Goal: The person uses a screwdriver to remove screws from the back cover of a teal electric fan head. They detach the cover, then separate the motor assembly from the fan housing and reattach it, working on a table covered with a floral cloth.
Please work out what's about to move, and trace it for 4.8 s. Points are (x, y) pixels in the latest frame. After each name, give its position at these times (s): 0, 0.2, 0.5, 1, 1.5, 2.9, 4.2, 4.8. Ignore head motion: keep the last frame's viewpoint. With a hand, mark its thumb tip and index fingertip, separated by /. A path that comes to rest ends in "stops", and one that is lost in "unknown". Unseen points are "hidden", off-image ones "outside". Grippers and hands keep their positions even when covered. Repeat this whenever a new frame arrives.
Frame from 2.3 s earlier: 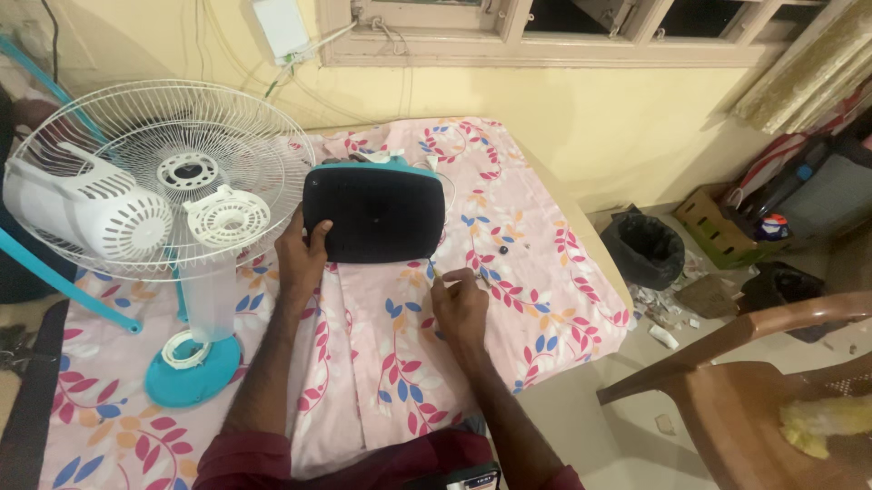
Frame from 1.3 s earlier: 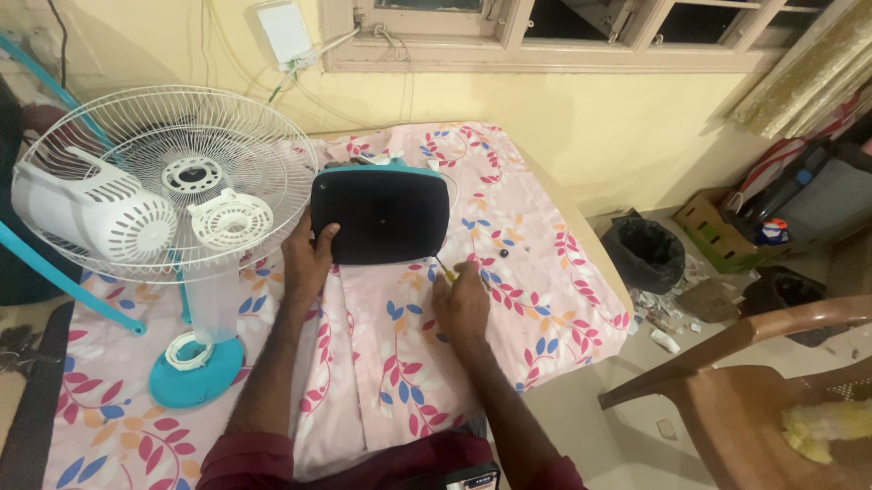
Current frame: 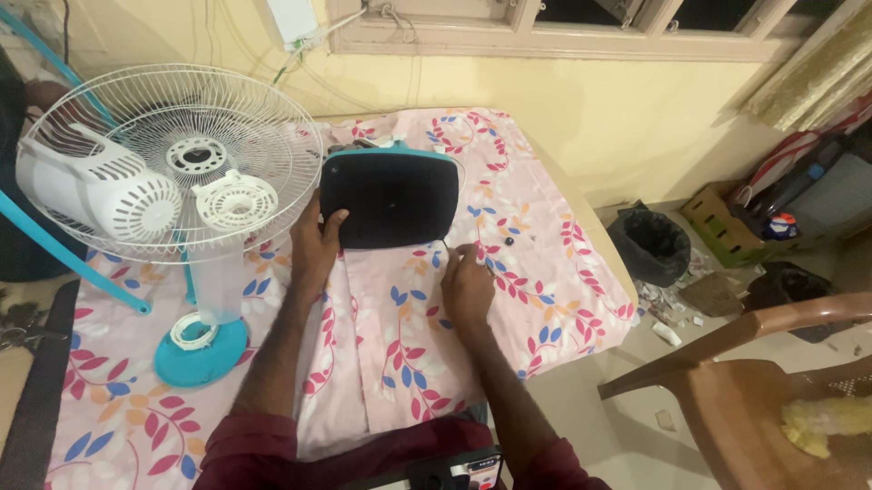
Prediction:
left hand: (345, 212)/(325, 183) (346, 214)/(317, 189) (379, 239)/(381, 199) (372, 247)/(360, 189) (360, 248)/(356, 187) (363, 247)/(357, 185) (361, 243)/(346, 186) (393, 205)/(392, 143)

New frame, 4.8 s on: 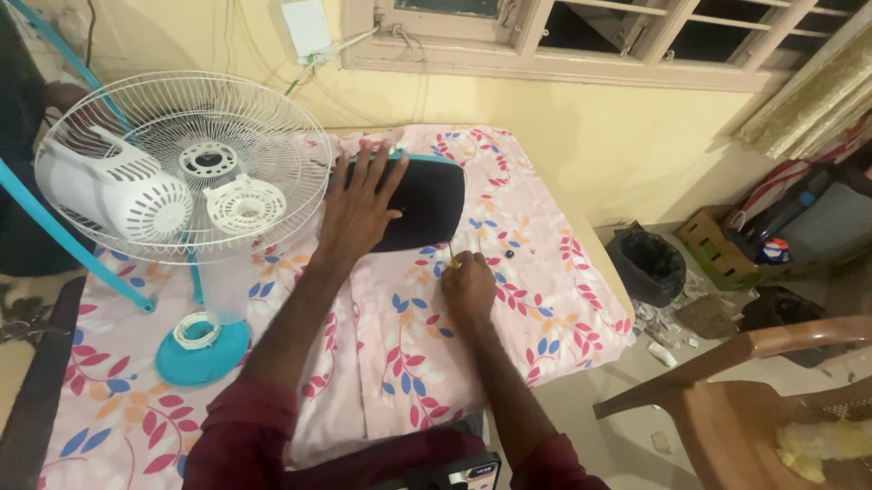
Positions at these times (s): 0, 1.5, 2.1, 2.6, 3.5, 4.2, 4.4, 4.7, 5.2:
teal fan body with black base cover: (406, 201) (405, 206) (405, 204) (399, 203) (405, 229) (394, 252) (397, 253) (397, 252) (406, 258)
yellow-handled screwdriver: (454, 261) (457, 257) (455, 259) (455, 259) (462, 284) (465, 321) (462, 324) stops
left hand: (400, 217)/(402, 157) (361, 214)/(391, 167) (363, 222)/(359, 165) (358, 227)/(349, 214) (344, 259)/(347, 230) (337, 247)/(306, 201) (395, 250)/(385, 202) (383, 241)/(365, 200) (380, 233)/(377, 213)
right hand: (450, 268)/(458, 260) (450, 261)/(455, 254) (453, 266)/(458, 255) (454, 266)/(456, 258) (461, 291)/(465, 283) (464, 322)/(469, 313) (457, 326)/(467, 315) (458, 323)/(465, 316) (455, 329)/(463, 322)

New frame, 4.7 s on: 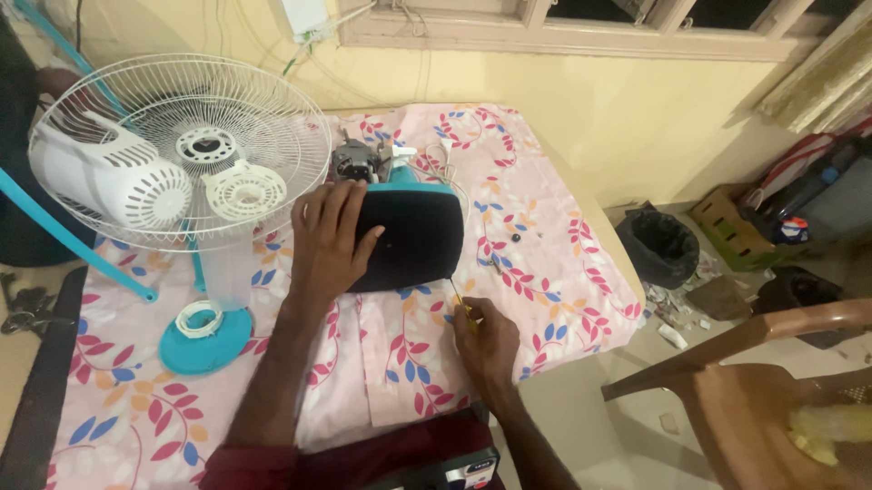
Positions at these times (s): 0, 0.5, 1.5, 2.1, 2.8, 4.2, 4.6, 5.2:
yellow-handled screwdriver: (463, 305) (460, 311) (465, 314) (464, 306) (467, 233) (511, 209) (473, 284) (467, 288)
left hand: (381, 225)/(361, 183) (377, 218)/(373, 197) (368, 210)/(365, 191) (373, 209)/(369, 188) (369, 209)/(363, 190) (372, 197)/(366, 173) stops
right hand: (460, 309)/(468, 301) (457, 315)/(465, 307) (461, 317)/(471, 314) (456, 307)/(469, 305) (463, 232)/(463, 231) (519, 212)/(508, 208) (466, 278)/(473, 279) (466, 288)/(466, 287)

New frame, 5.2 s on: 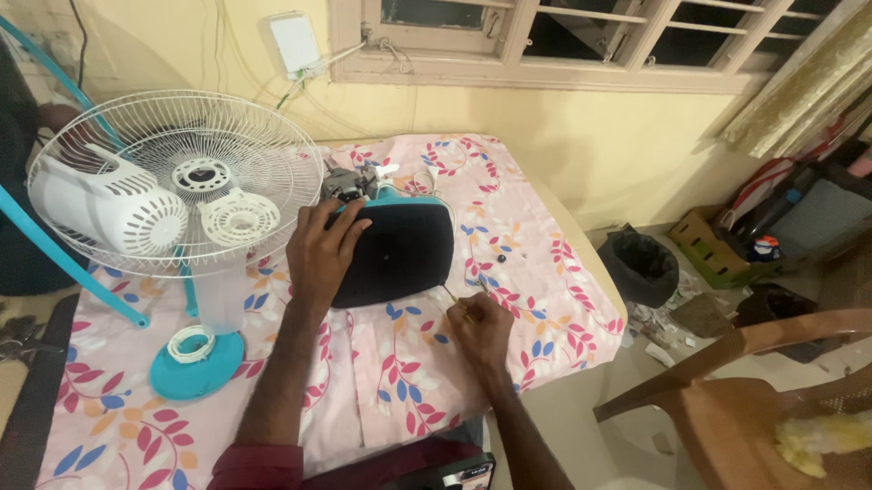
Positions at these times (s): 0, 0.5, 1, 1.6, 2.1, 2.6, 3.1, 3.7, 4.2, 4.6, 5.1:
teal fan body with black base cover: (390, 250) (389, 252) (390, 254) (389, 251) (390, 252) (391, 252) (391, 251) (393, 252) (380, 254) (376, 240) (388, 232)
yellow-handled screwdriver: (459, 306) (457, 302) (451, 298) (455, 296) (448, 296) (451, 293) (450, 290) (451, 292) (442, 303) (433, 283) (446, 272)
left hand: (368, 223)/(361, 199) (368, 221)/(362, 199) (361, 219)/(363, 201) (359, 215)/(362, 198) (361, 217)/(364, 199) (365, 218)/(365, 199) (362, 219)/(365, 202) (364, 218)/(365, 201) (347, 216)/(360, 196) (330, 208)/(345, 185) (348, 220)/(322, 177)
right hand: (459, 307)/(459, 306) (458, 304)/(462, 305) (454, 296)/(458, 303) (463, 298)/(465, 298) (448, 299)/(455, 303) (452, 301)/(440, 298) (451, 295)/(453, 301) (451, 304)/(458, 301) (439, 310)/(448, 306) (431, 294)/(438, 293) (446, 275)/(451, 279)

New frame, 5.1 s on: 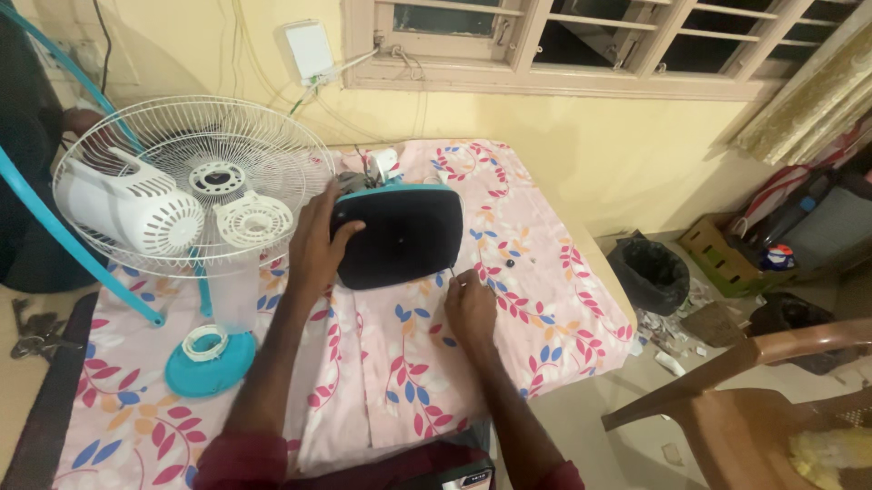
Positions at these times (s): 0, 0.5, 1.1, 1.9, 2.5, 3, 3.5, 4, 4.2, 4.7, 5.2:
left hand: (359, 225)/(335, 183) (338, 251)/(332, 229) (338, 255)/(338, 237) (338, 256)/(334, 234) (346, 255)/(346, 236) stops

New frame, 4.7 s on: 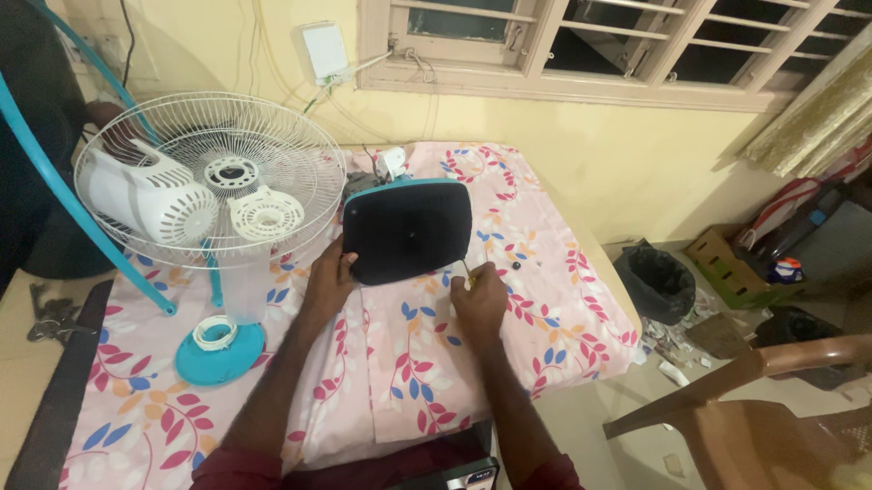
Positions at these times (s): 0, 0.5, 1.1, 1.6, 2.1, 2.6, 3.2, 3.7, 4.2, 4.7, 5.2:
teal fan body with black base cover: (407, 231) (408, 230) (410, 231) (410, 230) (409, 231) (399, 223) (424, 213) (431, 214) (422, 214) (413, 218) (406, 220)
yellow-handled screwdriver: (470, 276) (471, 276) (473, 269) (472, 269) (466, 276) (449, 272) (471, 244) (480, 243) (476, 247) (466, 261) (470, 266)
left hand: (353, 252)/(352, 226) (355, 251)/(354, 229) (357, 252)/(356, 230) (355, 252)/(353, 229) (352, 247)/(349, 226) (333, 238)/(332, 219) (384, 250)/(374, 226) (396, 252)/(383, 230) (385, 253)/(374, 228) (365, 246)/(355, 221) (354, 249)/(348, 221)
right hand: (459, 279)/(474, 280) (462, 271)/(477, 274) (473, 265)/(481, 276) (477, 267)/(480, 277) (465, 278)/(471, 280) (443, 281)/(448, 272) (468, 247)/(474, 240) (476, 248)/(483, 236) (474, 253)/(479, 241) (462, 265)/(470, 256) (465, 271)/(465, 268)

